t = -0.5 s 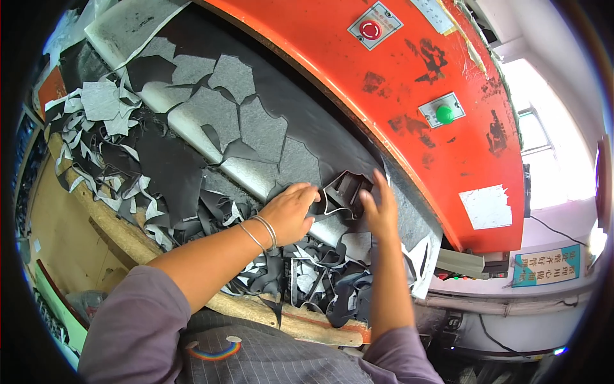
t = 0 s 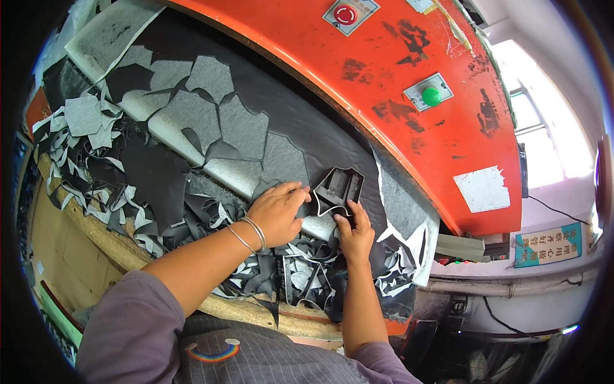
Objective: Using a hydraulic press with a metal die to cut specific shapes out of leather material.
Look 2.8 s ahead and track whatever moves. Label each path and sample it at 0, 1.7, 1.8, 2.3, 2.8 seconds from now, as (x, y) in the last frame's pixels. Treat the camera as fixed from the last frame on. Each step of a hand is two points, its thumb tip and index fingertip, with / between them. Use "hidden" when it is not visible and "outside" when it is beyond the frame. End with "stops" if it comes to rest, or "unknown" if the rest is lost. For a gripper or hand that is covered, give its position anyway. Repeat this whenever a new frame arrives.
left hand: (298, 218)/(304, 199) (295, 207)/(304, 190) (289, 190)/(293, 171) outside (241, 311)/(233, 310)
right hand: (337, 217)/(349, 203) (334, 217)/(350, 203) (332, 220)/(354, 200) (440, 180)/(452, 181) (228, 335)/(243, 312)

